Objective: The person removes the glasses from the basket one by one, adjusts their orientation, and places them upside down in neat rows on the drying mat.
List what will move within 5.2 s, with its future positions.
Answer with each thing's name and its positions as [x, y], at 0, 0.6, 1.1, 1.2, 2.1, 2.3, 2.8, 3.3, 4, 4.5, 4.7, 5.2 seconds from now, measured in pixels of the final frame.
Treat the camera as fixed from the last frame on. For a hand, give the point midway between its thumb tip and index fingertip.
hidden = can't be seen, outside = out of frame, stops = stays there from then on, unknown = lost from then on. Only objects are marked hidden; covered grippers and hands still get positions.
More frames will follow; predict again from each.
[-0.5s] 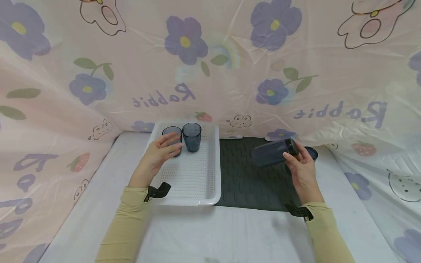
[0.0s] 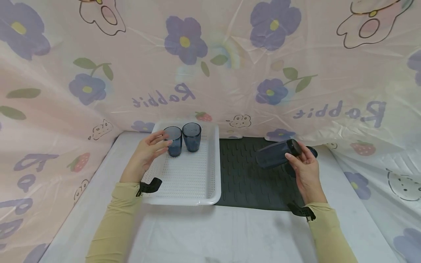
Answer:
blue translucent glass: [278, 153] [282, 155] [280, 159] stops
blue translucent glass: [173, 141] [173, 141] [173, 141] [173, 141] [173, 141] [173, 141] [173, 141] [173, 141] [173, 141] [173, 141] [174, 143] [176, 150]
left hand: [167, 136] [164, 133] [162, 133] [162, 133] [162, 132] [163, 132] [165, 132] [170, 133] [172, 134] [173, 134] [173, 136] [175, 143]
right hand: [294, 149] [294, 150] [290, 152] stops

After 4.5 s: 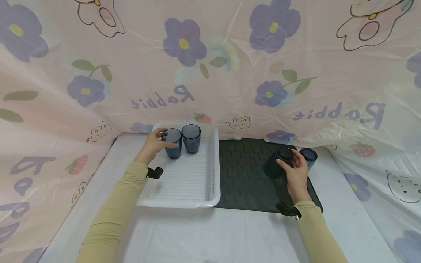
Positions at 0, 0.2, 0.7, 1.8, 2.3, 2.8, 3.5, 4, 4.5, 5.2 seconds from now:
blue translucent glass: [172, 143] [173, 145] [175, 152] [174, 154] [175, 149] [177, 146] [185, 141] [197, 138] [201, 138] [210, 139]
left hand: [172, 136] [172, 138] [174, 145] [171, 147] [169, 143] [168, 141] [174, 136] [185, 134] [191, 135] [197, 135]
right hand: [287, 155] [287, 155] [289, 155] [289, 155] [288, 155] [288, 155] [289, 155] [289, 154] [290, 154] [298, 145]

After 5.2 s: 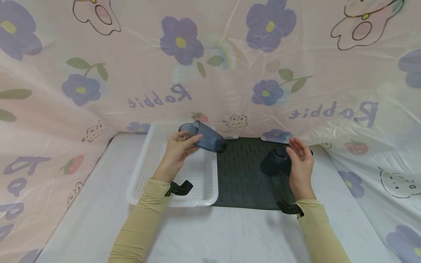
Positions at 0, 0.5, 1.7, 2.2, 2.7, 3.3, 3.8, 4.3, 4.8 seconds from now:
blue translucent glass: [208, 137] [214, 138] [223, 138] [229, 140] [231, 142] [232, 145] [234, 145] [240, 147] [244, 148]
left hand: [195, 134] [199, 133] [209, 136] [214, 139] [217, 140] [218, 142] [217, 141] [210, 140] [201, 136]
right hand: [294, 143] [286, 142] [259, 145] [254, 145] [251, 145] [249, 147] [253, 144] [259, 144] [265, 143]

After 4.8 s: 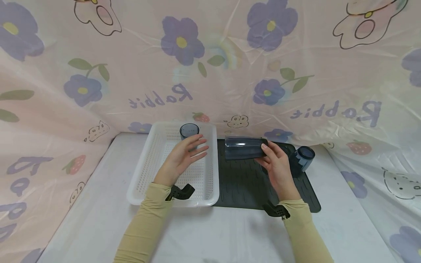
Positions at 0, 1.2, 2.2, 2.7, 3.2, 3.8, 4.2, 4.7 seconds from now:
blue translucent glass: [245, 148] [251, 150] [254, 152] [255, 153] [260, 154] stops
left hand: [201, 136] [185, 130] [177, 124] stops

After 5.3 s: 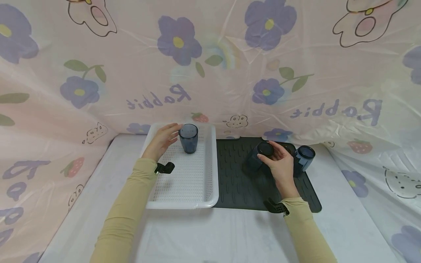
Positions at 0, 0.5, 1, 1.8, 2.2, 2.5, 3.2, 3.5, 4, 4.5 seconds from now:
blue translucent glass: [189, 138] [189, 138] [189, 138] [189, 138] [189, 138] [189, 139] [187, 142] [186, 145] [185, 148] [185, 150]
left hand: [180, 125] [184, 126] [187, 128] [188, 131] [189, 132] [189, 133] [187, 135] [185, 138] [184, 141] [186, 143]

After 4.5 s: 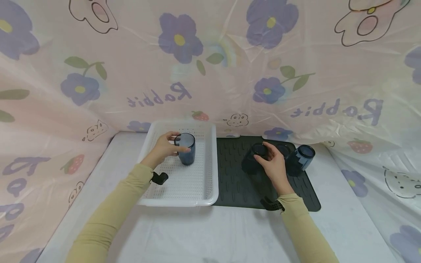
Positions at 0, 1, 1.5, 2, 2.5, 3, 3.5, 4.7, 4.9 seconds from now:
blue translucent glass: [185, 148] [184, 151] [180, 142] [182, 138] [186, 136] [192, 133] [199, 133] [214, 139] [216, 139]
left hand: [186, 141] [182, 141] [174, 133] [172, 131] [175, 130] [177, 128] [184, 128] [198, 133] [200, 134]
right hand: [262, 148] [263, 149] [264, 148] [267, 147] [271, 140] [266, 140] [261, 142] [243, 142] [241, 143]

